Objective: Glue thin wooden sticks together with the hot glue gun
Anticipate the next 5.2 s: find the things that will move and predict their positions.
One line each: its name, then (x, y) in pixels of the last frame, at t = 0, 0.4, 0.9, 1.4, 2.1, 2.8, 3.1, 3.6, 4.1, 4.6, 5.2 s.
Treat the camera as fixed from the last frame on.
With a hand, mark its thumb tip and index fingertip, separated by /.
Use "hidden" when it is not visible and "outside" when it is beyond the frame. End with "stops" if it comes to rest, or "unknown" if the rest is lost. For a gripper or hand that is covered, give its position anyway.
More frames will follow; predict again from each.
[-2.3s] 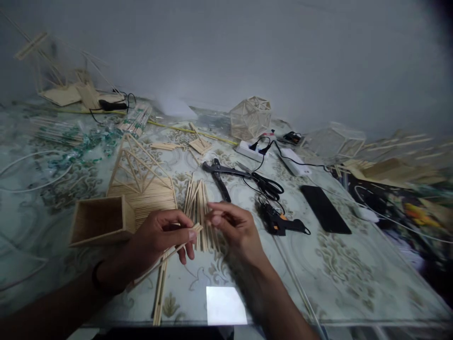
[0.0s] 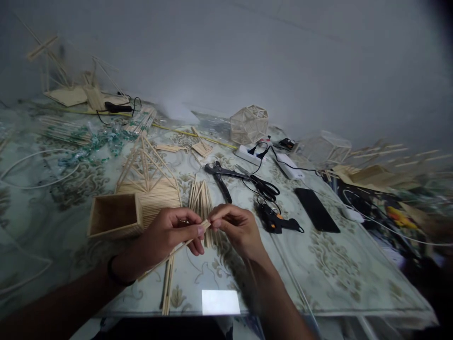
pair of thin wooden sticks: (175, 249) (176, 251) (174, 258) (180, 255) (177, 251) (178, 251) (181, 245) (189, 269) (188, 255) (184, 255) (177, 249)
left hand: (208, 228)/(205, 236) (210, 230)/(205, 238) (214, 234)/(206, 242) (219, 236)/(210, 240) (211, 231)/(206, 243) (211, 227)/(210, 236) (207, 224)/(204, 229) (195, 213)/(183, 232) (202, 223)/(202, 229) (197, 214)/(195, 229) (207, 229)/(202, 244)
right hand: (210, 220)/(212, 223) (212, 225)/(205, 217) (205, 233)/(204, 233) (213, 231)/(209, 230) (204, 236)/(201, 228) (206, 230)/(203, 225) (206, 229)/(202, 223) (220, 229)/(211, 225) (219, 223)/(210, 218) (212, 224)/(205, 220) (205, 232)/(201, 223)

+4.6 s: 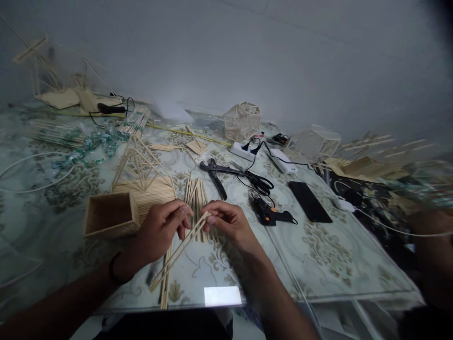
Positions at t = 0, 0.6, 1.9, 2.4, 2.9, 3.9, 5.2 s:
pair of thin wooden sticks: (180, 249) (173, 243) (174, 233) (165, 243) (171, 242) (240, 231) (242, 238)
pair of thin wooden sticks: (166, 271) (166, 271) (166, 271) (166, 271) (166, 271) (166, 271) (182, 252)
left hand: (191, 209)/(190, 224) (201, 223)/(197, 237) (197, 216)/(195, 223) (195, 207)/(193, 207) (190, 201)/(188, 206) (164, 254)/(180, 241) (182, 234)/(175, 251)
right hand: (206, 218)/(199, 215) (199, 226)/(196, 218) (195, 213)/(200, 217) (229, 191)/(228, 203) (212, 205)/(204, 190) (238, 228)/(236, 220) (181, 257)/(178, 264)

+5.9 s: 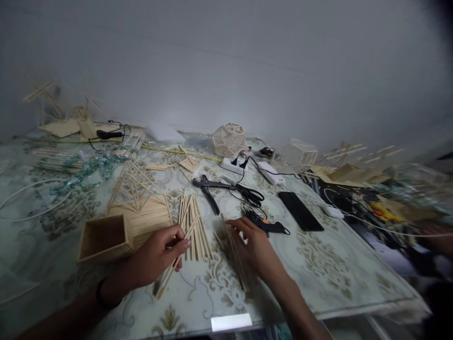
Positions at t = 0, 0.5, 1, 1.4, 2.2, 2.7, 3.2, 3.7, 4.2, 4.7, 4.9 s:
pair of thin wooden sticks: (178, 256) (162, 262) (172, 237) (170, 231) (171, 231) (171, 231) (171, 231) (172, 232) (172, 233) (167, 234) (163, 233)
black hot glue gun: (264, 225) (259, 226) (290, 205) (229, 227) (219, 233) (219, 232) (219, 232) (220, 230) (219, 229) (267, 218) (268, 225)
left hand: (193, 242)/(181, 252) (186, 244)/(175, 253) (186, 237)/(179, 244) (185, 237)/(177, 243) (182, 239)/(177, 245) (182, 240)/(177, 245) (182, 240)/(177, 245) (181, 241)/(177, 246) (181, 240)/(176, 246) (178, 238)/(173, 243) (178, 236)/(173, 243)
right hand: (236, 228)/(226, 225) (268, 233)/(259, 221) (271, 203)/(271, 211) (214, 230)/(226, 234) (207, 236)/(219, 240) (207, 234)/(218, 241) (207, 235)/(219, 242) (207, 233)/(220, 241) (207, 230)/(221, 238) (266, 227)/(270, 223) (279, 230)/(276, 224)

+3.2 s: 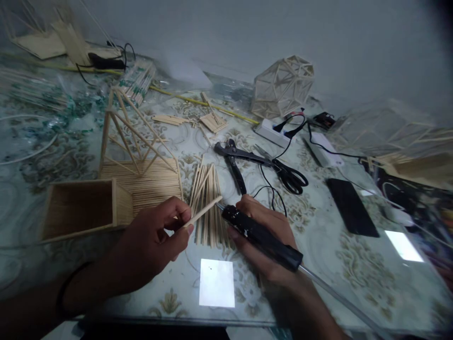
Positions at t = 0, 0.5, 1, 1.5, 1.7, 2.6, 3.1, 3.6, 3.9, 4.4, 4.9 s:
pair of thin wooden sticks: (179, 230) (179, 231) (179, 231) (174, 227) (172, 223) (177, 236) (178, 235) (177, 236) (181, 234) (184, 230) (183, 231)
black hot glue gun: (260, 237) (263, 235) (263, 232) (321, 212) (312, 219) (319, 226) stops
small wooden sliver: hidden hidden hidden hidden hidden hidden hidden (221, 161) (230, 198) (227, 202) (223, 204)
left hand: (192, 226)/(184, 233) (190, 228)/(184, 234) (191, 227)/(183, 233) (187, 224)/(179, 229) (188, 222)/(179, 229) (194, 229)/(184, 235) (199, 233)/(183, 240) (199, 233)/(180, 239) (202, 239)/(185, 240) (197, 231)/(185, 235) (197, 232)/(186, 236)
right hand: (230, 227)/(248, 242) (232, 224)/(251, 240) (232, 220)/(253, 237) (306, 219)/(311, 214) (321, 225)/(317, 215) (214, 139)/(215, 137) (199, 158)/(189, 157) (220, 156)/(222, 159) (234, 192)/(236, 189) (229, 202)/(234, 203) (221, 204)/(228, 204)

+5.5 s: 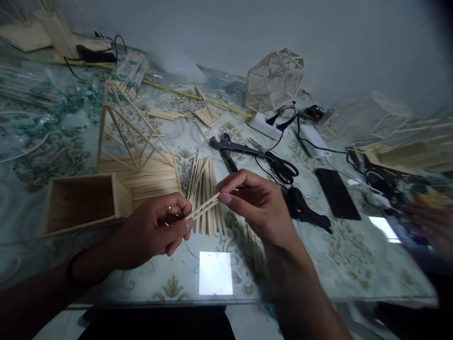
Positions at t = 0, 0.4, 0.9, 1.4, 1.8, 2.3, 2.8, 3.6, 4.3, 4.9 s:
small wooden sliver: (218, 195) (221, 191) (223, 192) (227, 192) (227, 192) (225, 194) (243, 189) (232, 193) (223, 197) (223, 195)
right hand: (217, 197)/(224, 197) (222, 193)/(224, 188) (221, 191)/(219, 193) (207, 204)/(215, 199) (203, 208)/(213, 200) (201, 209)/(211, 200) (231, 190)/(233, 191) (299, 175)/(286, 198) (222, 199)/(221, 205) (228, 195)/(228, 189)

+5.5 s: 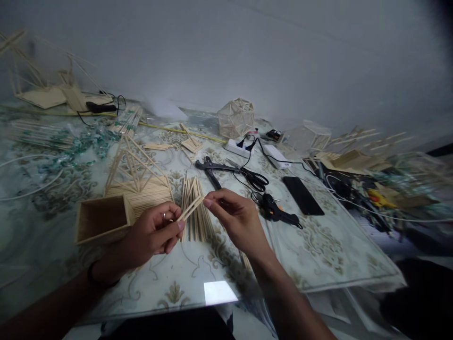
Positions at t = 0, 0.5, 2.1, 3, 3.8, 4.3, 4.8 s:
right hand: (202, 200)/(205, 206) (239, 195)/(243, 194) unknown

